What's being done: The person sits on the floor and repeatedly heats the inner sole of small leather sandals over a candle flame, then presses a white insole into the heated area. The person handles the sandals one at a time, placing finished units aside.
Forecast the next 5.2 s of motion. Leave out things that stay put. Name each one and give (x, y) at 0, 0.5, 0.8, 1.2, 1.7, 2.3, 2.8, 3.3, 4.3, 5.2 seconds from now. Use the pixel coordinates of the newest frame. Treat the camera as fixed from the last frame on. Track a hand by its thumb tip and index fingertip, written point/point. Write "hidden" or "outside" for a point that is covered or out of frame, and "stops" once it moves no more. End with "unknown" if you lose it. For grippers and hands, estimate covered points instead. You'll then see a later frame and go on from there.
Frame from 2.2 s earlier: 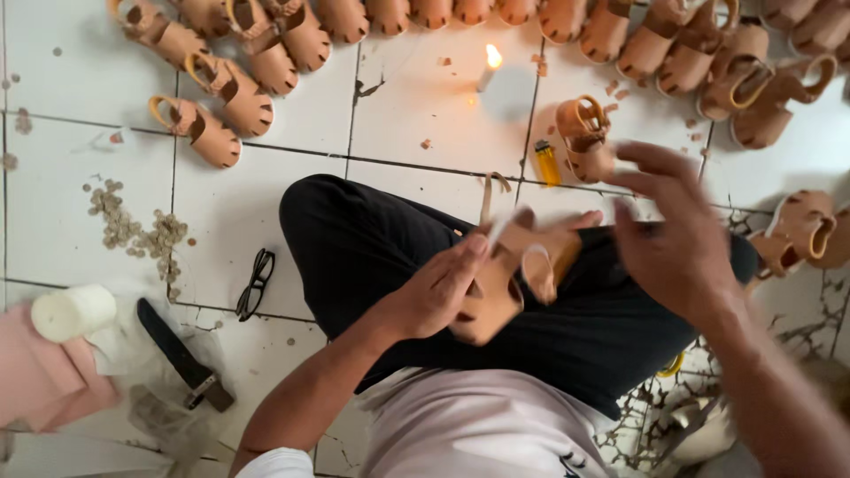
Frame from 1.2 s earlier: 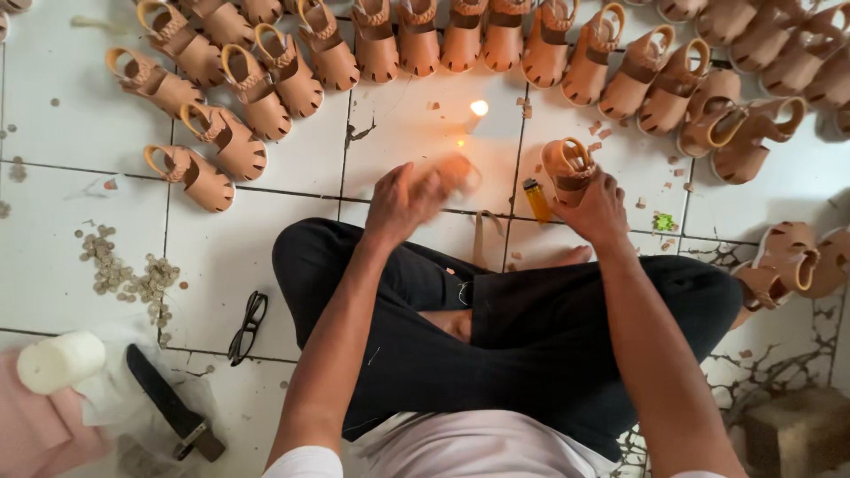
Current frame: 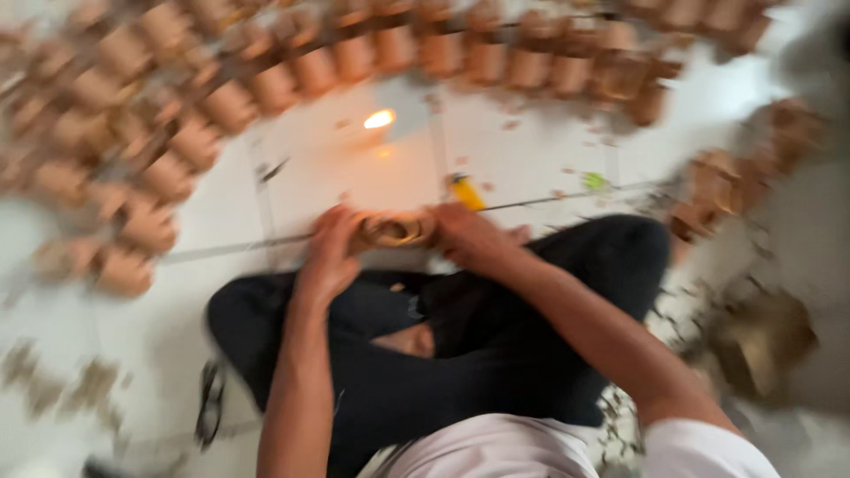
small tan leather sandal: (361, 231) (376, 216) (554, 58) (745, 83) (767, 98) stops
small tan leather sandal: (425, 228) (424, 228) (558, 158) (679, 149) (732, 167) stops
small tan leather sandal: (715, 183) (715, 183) (715, 183) (716, 183) (717, 182) (778, 199) outside outside outside outside
small tan leather sandal: (687, 223) (687, 223) (687, 223) (687, 223) (686, 241) (766, 268) (829, 242) (827, 206) (825, 193) (795, 213)
small tan leather sandal: (789, 130) (789, 130) (789, 130) (789, 130) (789, 130) (842, 122) (813, 112) stops
small tan leather sandal: (754, 173) (754, 173) (754, 173) (754, 173) (754, 173) (808, 169) (764, 187) stops
small tan leather sandal: hidden outside outside outside outside outside outside outside outside (735, 10)
small tan leather sandal: hidden (758, 14) (758, 14) (758, 14) (758, 14) (758, 14) (758, 14) (758, 14) (758, 14) (781, 22)
left hand: (347, 252)/(362, 209) (358, 241)/(354, 183) (375, 237)/(344, 180) (385, 239)/(354, 179) (383, 242)/(352, 185) (378, 245)/(351, 187) (388, 243)/(363, 180) (390, 241)/(364, 177) (386, 240)/(358, 178) (381, 249)/(358, 184)
right hand: (442, 253)/(418, 215) (430, 242)/(423, 229) (554, 162)/(546, 157) (686, 125)/(724, 106) (679, 215)/(706, 218) (749, 246)/(772, 245) (822, 213)/outside (666, 151)/(725, 112) outside (756, 9)/outside

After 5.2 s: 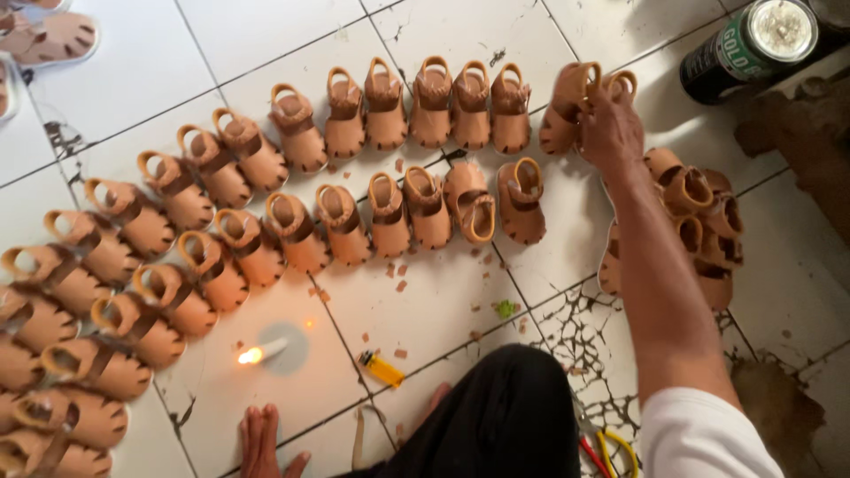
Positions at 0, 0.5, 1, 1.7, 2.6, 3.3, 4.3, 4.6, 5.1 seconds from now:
small tan leather sandal: (567, 109) (416, 357) outside outside (260, 412) (261, 411) (251, 421) (271, 453) (288, 444)
small tan leather sandal: (612, 106) (452, 321) (357, 477) (407, 389) (287, 251) (271, 261) (321, 297) (339, 358) (357, 340)
left hand: (318, 443)/(271, 389) (320, 424)/(326, 397) outside/(303, 456) outside/(334, 476) (186, 419)/(233, 385) (193, 413)/(241, 389) (191, 422)/(232, 389) (207, 447)/(264, 406) (223, 429)/(274, 403)
right hand: (577, 113)/(583, 86) (450, 371)/(443, 349) outside (409, 449)/(414, 395) (265, 318)/(276, 265) (235, 324)/(245, 272) (274, 337)/(285, 311) (294, 403)/(296, 380) (303, 410)/(318, 341)

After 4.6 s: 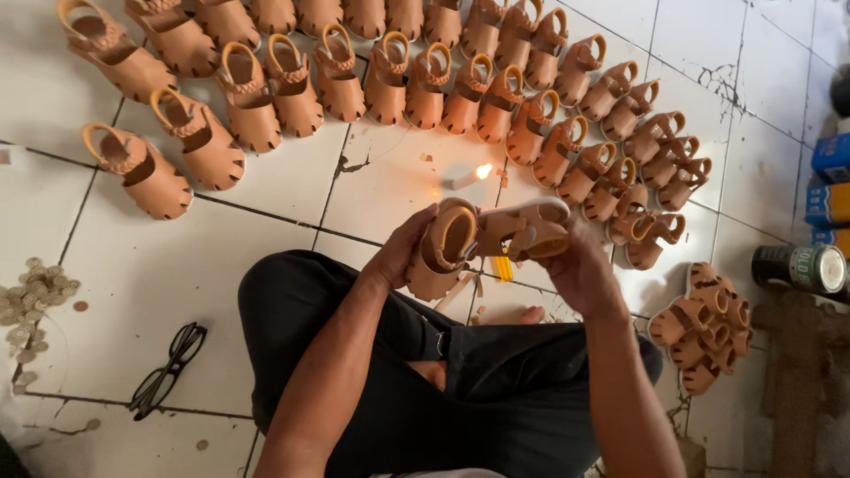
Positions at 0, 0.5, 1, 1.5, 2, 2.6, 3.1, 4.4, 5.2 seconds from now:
small tan leather sandal: (442, 250) (448, 254) (419, 214) (400, 204) (385, 219) stops
small tan leather sandal: (523, 231) (526, 231) (525, 151) (512, 155) (470, 243) (493, 303) (502, 398) (509, 453) (531, 334)
left hand: (434, 205)/(474, 215) (433, 205)/(472, 220) (393, 179)/(428, 188) (395, 191)/(377, 185) (441, 229)/(473, 223) (485, 300)/(488, 254) (438, 292)/(537, 341) (473, 338)/(509, 379) (516, 328)/(505, 272)
right hand: (568, 224)/(542, 215) (532, 236)/(547, 207) (512, 177)/(545, 111) (506, 184)/(524, 117) (504, 233)/(518, 205) (583, 281)/(568, 260) (583, 363)/(557, 318) (558, 451)/(559, 410) (540, 334)/(532, 314)

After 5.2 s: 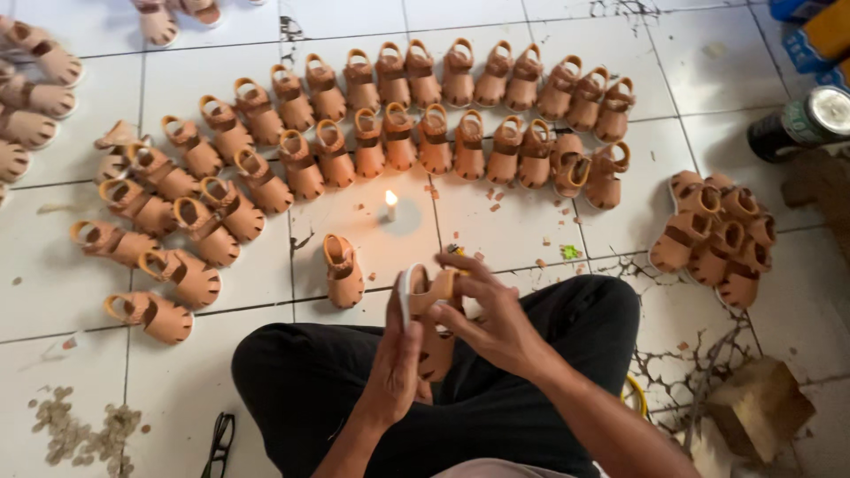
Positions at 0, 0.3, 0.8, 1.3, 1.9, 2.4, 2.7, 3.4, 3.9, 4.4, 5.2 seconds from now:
small tan leather sandal: (343, 271) (343, 271) (337, 258) (449, 280) (402, 173) (408, 175) (407, 182) (413, 163) (418, 171) (415, 178) (400, 271)
small tan leather sandal: (430, 316) (451, 308) (508, 230) stops
left hand: (417, 316)/(406, 273) (420, 318)/(406, 283) (351, 250)/(337, 248) (399, 274)/(410, 259) (363, 210)/(364, 187) (367, 211)/(369, 187) (368, 211)/(370, 187) (366, 210)/(369, 187) (367, 210)/(370, 187) (366, 210)/(370, 187) (406, 289)/(404, 254)
right hand: (434, 313)/(433, 299) (470, 279)/(451, 290) (502, 236)/(506, 225) (465, 279)/(468, 255) (401, 167)/(411, 145) (403, 169)/(414, 148) (405, 178)/(415, 157) (422, 199)/(411, 144) (430, 198)/(412, 150) (429, 206)/(407, 159) (394, 260)/(394, 246)

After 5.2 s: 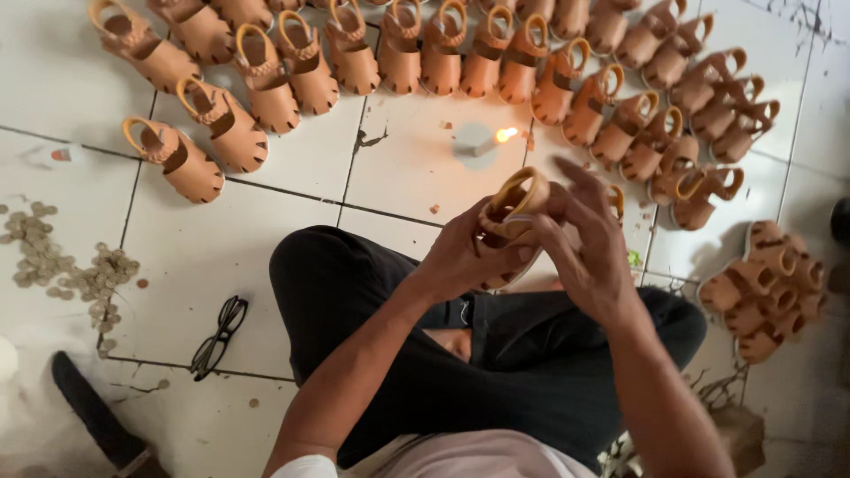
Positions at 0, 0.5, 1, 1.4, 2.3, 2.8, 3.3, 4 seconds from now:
small tan leather sandal: (510, 228) (498, 285) (537, 306) (541, 314) (506, 321) (423, 178) (430, 188) (434, 207)
small tan leather sandal: (612, 203) (612, 203) (612, 203) (612, 203) (612, 203) (599, 213) (529, 216) (499, 204)
left hand: (526, 256)/(519, 210) (479, 243)/(534, 258) (533, 359)/(531, 271) (547, 375)/(541, 285) (518, 338)/(521, 282) (459, 209)/(417, 160) (451, 237)/(416, 179) (424, 224)/(426, 185)
right hand: (539, 223)/(536, 205) (578, 278)/(564, 245) (554, 331)/(568, 282) (548, 329)/(563, 293) (529, 323)/(527, 292) (565, 236)/(622, 204) (539, 243)/(541, 198) (517, 221)/(504, 181)

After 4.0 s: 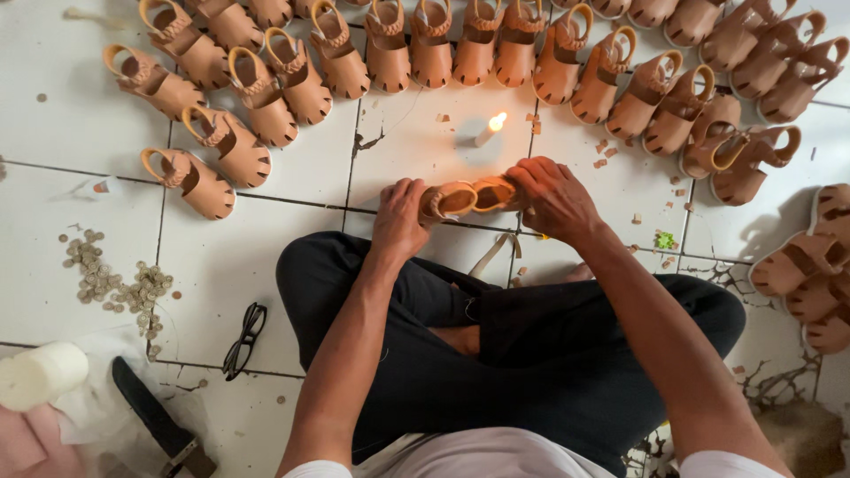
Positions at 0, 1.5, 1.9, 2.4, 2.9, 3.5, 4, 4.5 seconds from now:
small tan leather sandal: (441, 202) (806, 188) (819, 182) (811, 182) stops
small tan leather sandal: (505, 194) (757, 241) (758, 235) stops
small tan leather sandal: (711, 135) (711, 135) (711, 135) (715, 146) (532, 234) (381, 202) stops
small tan leather sandal: (750, 165) (750, 165) (750, 165) (761, 154) (592, 215) (497, 247) (546, 219) (577, 105)
left hand: (430, 221)/(427, 181) (435, 233)/(404, 171) (430, 238)/(403, 175) (437, 231)/(413, 170) (478, 207)/(498, 204) (444, 203)/(433, 171) (507, 230)/(505, 216) (444, 166)/(431, 145)
right hand: (526, 210)/(506, 169) (775, 214)/(809, 213) (784, 177)/(823, 163) (740, 154)/(764, 140) (592, 242)/(612, 212) (515, 244)/(513, 221) (559, 249)/(561, 219) (574, 132)/(617, 91)

